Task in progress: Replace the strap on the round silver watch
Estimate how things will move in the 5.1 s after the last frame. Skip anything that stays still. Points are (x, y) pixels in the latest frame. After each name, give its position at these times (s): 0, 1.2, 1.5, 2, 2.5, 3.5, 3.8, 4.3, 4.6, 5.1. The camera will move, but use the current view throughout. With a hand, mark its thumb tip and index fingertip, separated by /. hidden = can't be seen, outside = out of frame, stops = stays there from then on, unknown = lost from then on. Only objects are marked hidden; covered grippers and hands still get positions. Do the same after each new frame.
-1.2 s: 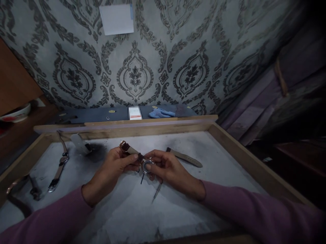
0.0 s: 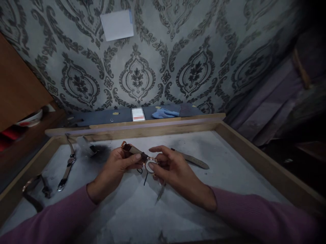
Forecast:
round silver watch case: (151, 165) (152, 165) (151, 165) (150, 167) (146, 171) (145, 171) (145, 171) (145, 171) (146, 174) (147, 184)
brown strap half with buckle: (134, 150) (134, 151) (133, 151) (132, 149) (132, 151) (132, 153) (133, 152) (133, 152) (134, 153) (139, 159)
left hand: (145, 155)/(142, 156) (146, 156)/(141, 158) (145, 155)/(141, 159) (144, 154)/(141, 157) (142, 159)/(141, 158) (140, 162)/(141, 160) (139, 162)/(141, 160) (142, 162)/(141, 161) (143, 162)/(142, 161) (147, 171)/(145, 169)
right hand: (147, 164)/(148, 153) (147, 163)/(146, 158) (146, 163)/(145, 161) (145, 163)/(146, 161) (144, 166)/(145, 164) (143, 168)/(144, 167) (142, 169)/(143, 167) (142, 169)/(144, 167) (142, 170)/(144, 168) (143, 176)/(146, 176)

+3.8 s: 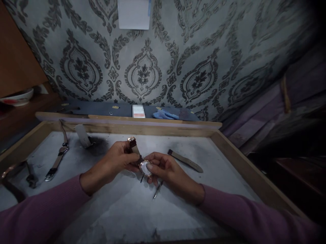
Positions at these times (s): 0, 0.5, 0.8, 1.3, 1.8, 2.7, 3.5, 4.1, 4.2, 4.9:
round silver watch case: (146, 168) (146, 168) (147, 172) (148, 182) (151, 174) (151, 170) (150, 169) (147, 168) stops
brown strap half with buckle: (135, 148) (136, 148) (137, 148) (142, 156) (149, 149) (153, 147) (161, 153) (163, 154) stops
left hand: (142, 158)/(143, 156) (144, 158)/(143, 157) (145, 159)/(144, 158) (149, 168)/(147, 166) (153, 169)/(147, 163) (159, 162)/(149, 161) (156, 169)/(148, 161) (154, 169)/(143, 167) (154, 168)/(144, 166) (151, 167)/(146, 166)
right hand: (145, 165)/(143, 164) (145, 165)/(144, 164) (144, 167)/(144, 165) (145, 172)/(146, 173) (151, 166)/(151, 167) (151, 161)/(153, 164) (151, 160)/(151, 159) (154, 163)/(156, 162) (154, 165)/(157, 162) (153, 162)/(152, 160)

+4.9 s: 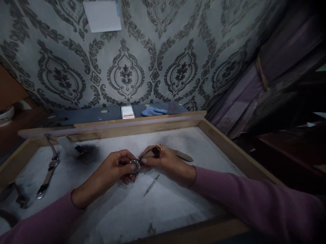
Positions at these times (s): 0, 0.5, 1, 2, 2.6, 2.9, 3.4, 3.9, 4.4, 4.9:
round silver watch case: (134, 166) (134, 165) (134, 164) (134, 164) (135, 162) (134, 160) stops
left hand: (140, 166)/(136, 165) (140, 164)/(136, 163) (140, 164)/(139, 156) (140, 163)/(137, 162) (139, 164)/(137, 162) (138, 163)/(136, 162) (135, 162)/(132, 163) stops

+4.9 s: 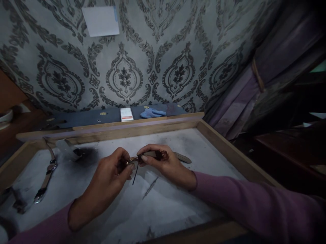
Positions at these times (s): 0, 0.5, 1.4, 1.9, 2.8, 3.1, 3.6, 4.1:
round silver watch case: (131, 161) (132, 162) (132, 163) (133, 166) stops
left hand: (134, 165)/(130, 166) (137, 164)/(130, 165) (140, 165)/(131, 166) (140, 166)/(132, 168) (140, 166)/(132, 167) (140, 165)/(131, 166) (139, 164)/(131, 166) (141, 167)/(132, 167)
right hand: (140, 157)/(138, 156) (139, 159)/(137, 159) (139, 162)/(138, 160) stops

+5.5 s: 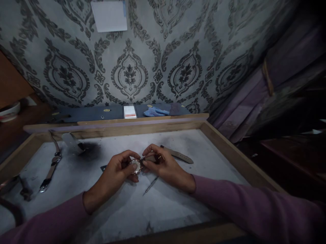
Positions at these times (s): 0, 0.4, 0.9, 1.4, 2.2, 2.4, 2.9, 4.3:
brown strap half with buckle: (151, 158) (151, 159) (152, 160) (153, 160) (154, 160) (155, 163) (154, 166) (153, 164)
left hand: (142, 166)/(140, 160) (142, 166)/(141, 164) (143, 166)/(142, 166) (143, 164)/(140, 158) (143, 164)/(138, 165) (142, 168)/(137, 168) stops
right hand: (142, 163)/(145, 156) (142, 164)/(144, 155) (140, 164)/(141, 165) (140, 163)/(142, 164) (141, 163)/(143, 165) (142, 166)/(143, 168) (142, 169)/(143, 172) (138, 167)/(140, 168)

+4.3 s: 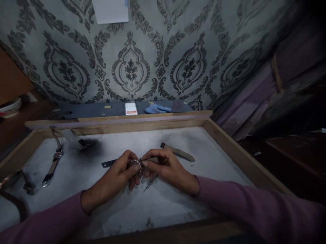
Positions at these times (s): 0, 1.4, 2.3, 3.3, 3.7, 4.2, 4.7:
round silver watch case: (135, 165) (135, 163) (133, 162) (126, 165) (130, 166) stops
brown strap half with buckle: (154, 161) (153, 162) (151, 164) (148, 165) (152, 169) stops
thin silver spring bar tool: (150, 184) (150, 184) hidden (162, 147) (155, 148) (155, 151) (159, 150)
left hand: (144, 163)/(138, 165) (146, 166)/(142, 168) (143, 167)/(140, 169) (139, 165)/(133, 170) (141, 170)/(136, 171) stops
right hand: (139, 164)/(141, 165) (140, 166)/(150, 161) (140, 172)/(145, 161) (157, 143)/(151, 138) (152, 145)/(144, 140) (153, 150)/(142, 146) (153, 145)/(145, 140)

